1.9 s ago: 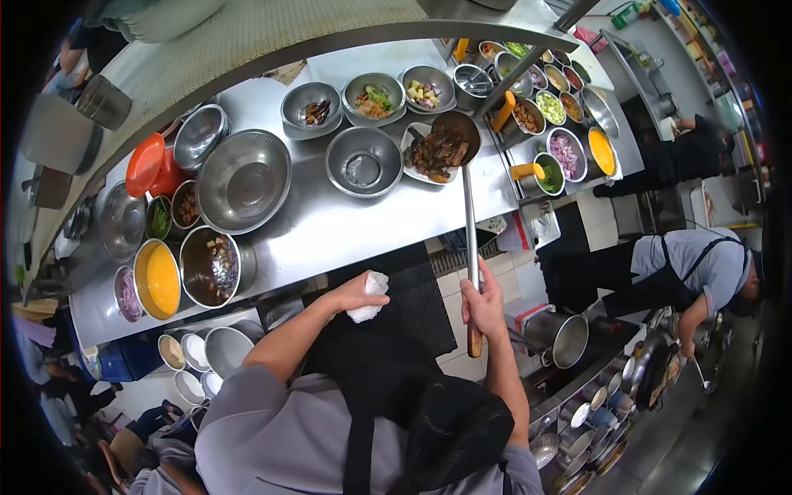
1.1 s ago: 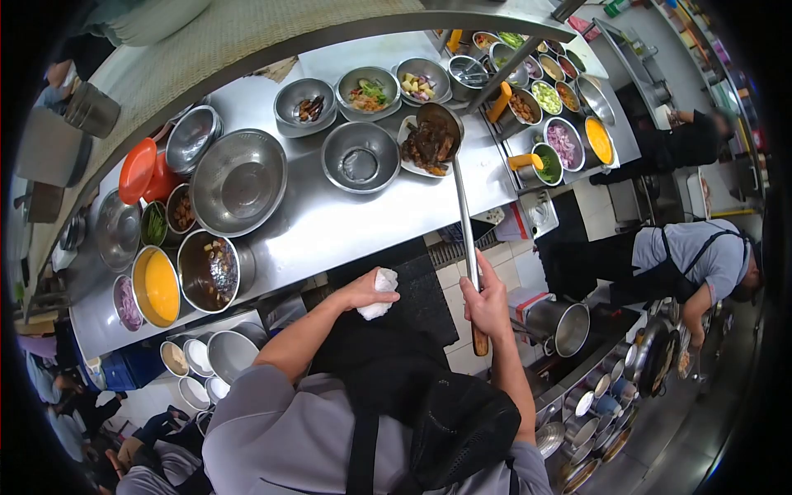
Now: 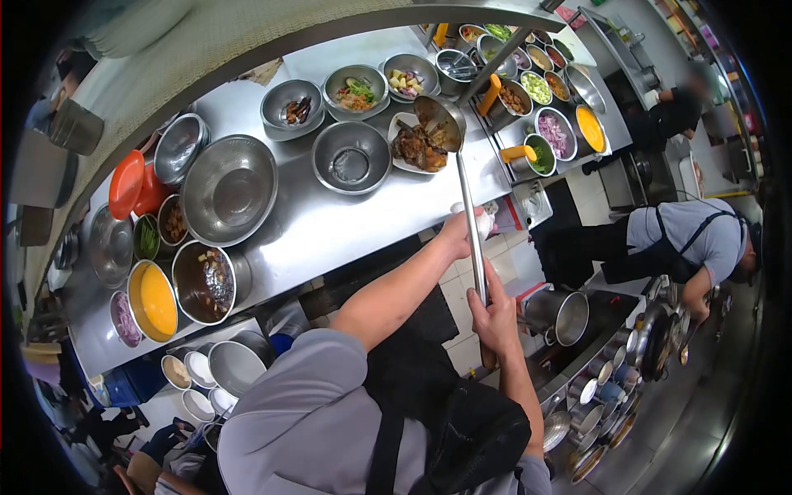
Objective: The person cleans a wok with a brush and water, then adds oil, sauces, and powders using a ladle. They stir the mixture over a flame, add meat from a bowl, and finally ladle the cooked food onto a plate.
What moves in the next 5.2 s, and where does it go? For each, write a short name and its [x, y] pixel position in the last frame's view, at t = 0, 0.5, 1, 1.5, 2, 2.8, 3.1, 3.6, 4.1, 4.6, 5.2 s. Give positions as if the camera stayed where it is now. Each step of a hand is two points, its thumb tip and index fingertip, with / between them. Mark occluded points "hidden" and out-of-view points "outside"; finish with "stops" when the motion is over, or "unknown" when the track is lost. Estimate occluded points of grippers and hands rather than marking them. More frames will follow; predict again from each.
long steel ladle with wooden handle: [470, 217] [554, 286] outside outside outside outside outside outside outside outside outside
white cloth: [480, 223] [458, 293] [497, 388] [525, 427] [525, 425] hidden hidden hidden hidden hidden [524, 424]
left hand: [482, 204]/[486, 207] [463, 290]/[467, 279] [492, 390]/[500, 383] [521, 427]/[533, 418] [520, 423]/[529, 418] outside outside outside outside outside [497, 486]/[502, 486]
right hand: [474, 291]/[487, 258] [556, 331]/[545, 311] outside outside outside outside outside outside outside outside outside

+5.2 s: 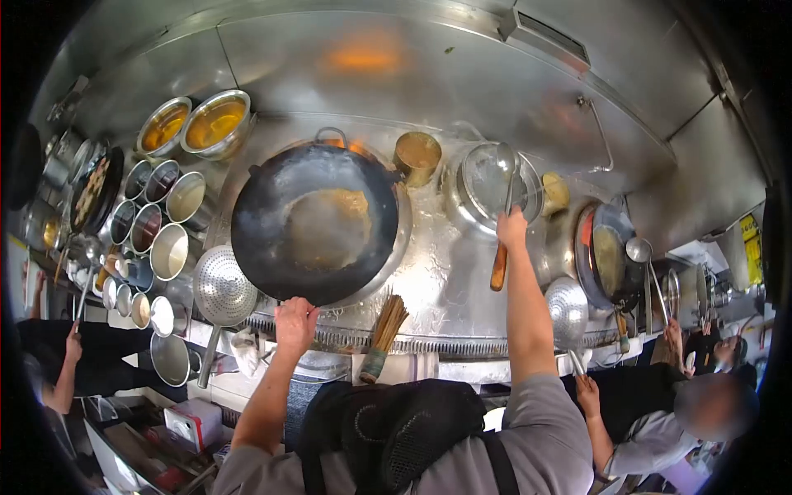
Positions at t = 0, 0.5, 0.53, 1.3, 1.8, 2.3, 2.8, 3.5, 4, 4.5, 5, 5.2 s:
long steel ladle with wooden handle: [509, 208] [512, 243] [510, 245] [523, 229] [508, 241] [393, 257] [341, 273] [337, 279] [292, 283] [183, 287] [207, 292] [206, 297]
perforated steel strainer with metal handle: [225, 286] [225, 286] [225, 286] [225, 286] [222, 289] [232, 240] [275, 197] [261, 191] [217, 289] [224, 284] stops
bamboo wok brush: [384, 338] [384, 338] [384, 338] [384, 338] [384, 338] [384, 338] [384, 338] [384, 338] [384, 338] [384, 338] [362, 263] [317, 257]
left hand: [317, 309]/[310, 308] [333, 261]/[328, 258] [340, 251]/[335, 248] [219, 286]/[218, 279] [218, 361]/[216, 367] [222, 331]/[222, 332] [249, 280]/[236, 262] [228, 305]/[210, 266] [210, 369]/[206, 349] [166, 298]/[166, 291] [170, 298]/[175, 308] [173, 298]/[178, 308]
right hand: [502, 207]/[506, 214] [517, 242]/[517, 247] [516, 243]/[515, 248] [517, 230]/[525, 222] [519, 236]/[512, 239] [397, 247]/[394, 246] [357, 296]/[351, 271] [335, 292]/[341, 268] [281, 284]/[286, 283] [320, 315]/[327, 289] [350, 320]/[369, 286] [334, 270]/[336, 239]

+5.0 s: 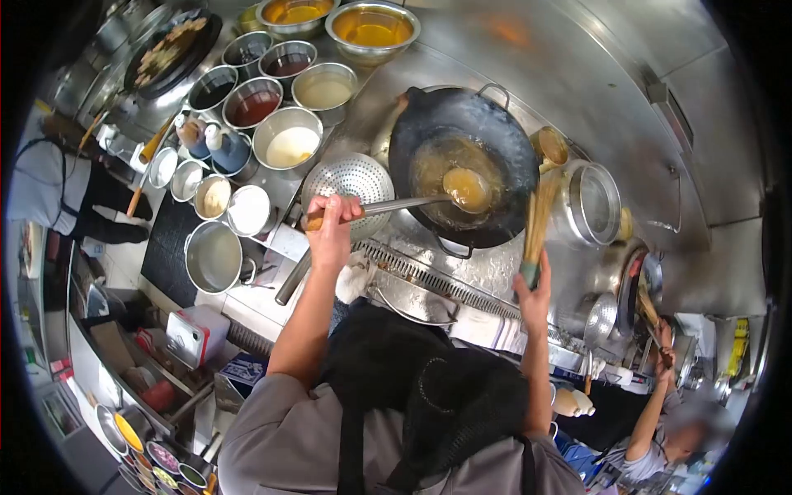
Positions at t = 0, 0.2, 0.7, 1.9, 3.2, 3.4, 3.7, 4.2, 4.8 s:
long steel ladle with wooden handle: [402, 203] [405, 209] [423, 202] [438, 198] [435, 232] [444, 225] [438, 206] [437, 205] [440, 211]
bamboo wok brush: [538, 229] [471, 204] [476, 187] [489, 192] [452, 215] [460, 194] [498, 177] [504, 174] [508, 165]
left hand: [334, 194]/[331, 208] [344, 195]/[342, 210] [401, 211]/[387, 219] [391, 213]/[379, 219] [407, 258]/[416, 269] [402, 256]/[418, 271] [405, 269]/[402, 265] [401, 267]/[395, 256] [395, 257]/[385, 240]
right hand: [518, 273]/[539, 250] [494, 223]/[500, 196] [492, 221]/[493, 193] [495, 220]/[497, 191] [482, 250]/[475, 219] [483, 229]/[479, 199] [502, 202]/[507, 175] [520, 201]/[521, 175] [516, 194]/[524, 169]

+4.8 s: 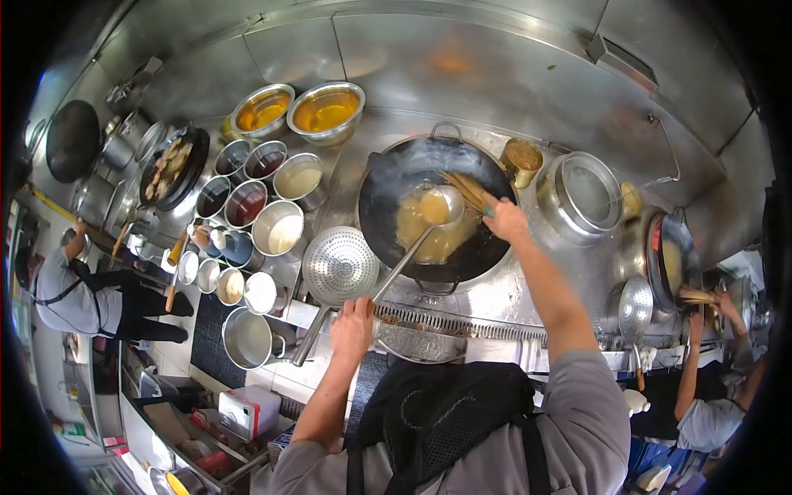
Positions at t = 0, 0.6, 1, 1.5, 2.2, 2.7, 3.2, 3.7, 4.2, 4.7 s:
long steel ladle with wooden handle: [406, 257] [421, 227] [423, 232] [507, 270] [521, 337] hidden hidden hidden [498, 303] [498, 303]
bamboo wok brush: [469, 193] [516, 167] [575, 31] [559, 227] [563, 253] [413, 217] [442, 213] [427, 200] [488, 202] [452, 255]
left hand: [375, 307]/[364, 295] [379, 321]/[374, 307] [350, 313]/[345, 298] [422, 352]/[426, 335] [496, 374]/[492, 371] [404, 367]/[399, 355] [346, 357]/[324, 342] [362, 338]/[337, 319] [359, 319]/[361, 312] [359, 323]/[367, 314]
right hand: [487, 217]/[486, 190] [552, 190]/[537, 156] [598, 106]/[619, 55] [584, 252]/[588, 214] [578, 283]/[585, 262] [427, 237]/[428, 230] [442, 226]/[444, 216] [436, 222]/[445, 210] [489, 222]/[493, 198] [476, 255]/[474, 239]

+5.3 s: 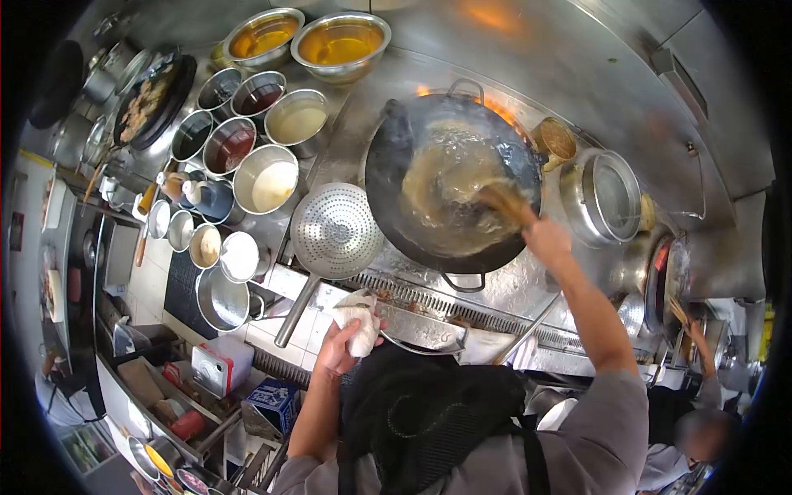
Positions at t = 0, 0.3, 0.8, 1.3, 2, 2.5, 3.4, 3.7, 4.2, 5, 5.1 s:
white cloth: [358, 324] [386, 314] [451, 281] [443, 286] [433, 286] [440, 284] [441, 283] [441, 283] [438, 280] [435, 297] [439, 306]
black two-handled wok: [453, 184] [453, 184] [453, 184] [452, 185] [449, 184] [455, 189] [456, 186] [455, 186] [452, 181] [459, 195] [462, 199]
bamboo wok brush: [509, 205] [433, 185] [452, 182] [452, 178] [411, 191] [443, 206] [486, 203] [480, 230] [415, 212] [520, 337] [537, 334]
left hand: [359, 317]/[365, 296] [379, 298]/[393, 292] [462, 271]/[455, 264] [458, 278]/[451, 269] [447, 276]/[447, 272] [453, 273]/[453, 269] [445, 272]/[448, 266] [445, 272]/[446, 266] [444, 267]/[446, 260] [448, 288]/[448, 282] [453, 299]/[452, 291]
right hand: [515, 230]/[519, 205] [450, 212]/[459, 187] [469, 212]/[474, 191] [460, 204]/[465, 184] [431, 221]/[435, 199] [465, 237]/[468, 211] [494, 224]/[492, 200] [499, 250]/[501, 220] [440, 237]/[439, 213] [508, 369]/[530, 348] [523, 369]/[542, 347]

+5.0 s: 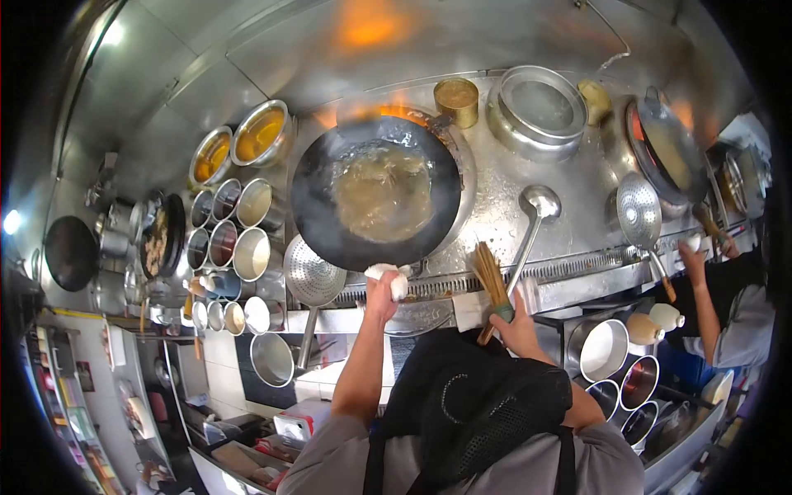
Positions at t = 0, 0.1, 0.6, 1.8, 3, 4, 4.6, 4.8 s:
white cloth: [390, 281] [394, 286] [417, 287] [385, 270] [396, 259] [364, 288] [346, 317] [344, 316]
black two-handled wok: [376, 194] [377, 195] [422, 169] [381, 188] stops
bamboo wok brush: [493, 282] [499, 271] [442, 175] [559, 288] [364, 169] [442, 156] [484, 272] [484, 272]
left hand: [395, 269]/[394, 264] [402, 276]/[399, 270] [424, 282]/[400, 264] [390, 258]/[391, 256] [392, 251]/[388, 248] [359, 273]/[364, 271] [349, 318]/[332, 307] [343, 320]/[318, 313]
right hand: [493, 318]/[514, 289] [499, 310]/[517, 281] [468, 195]/[459, 186] [547, 322]/[571, 294] [369, 172]/[373, 145] [441, 177]/[439, 158] [502, 269]/[516, 247] [524, 247]/[539, 223]

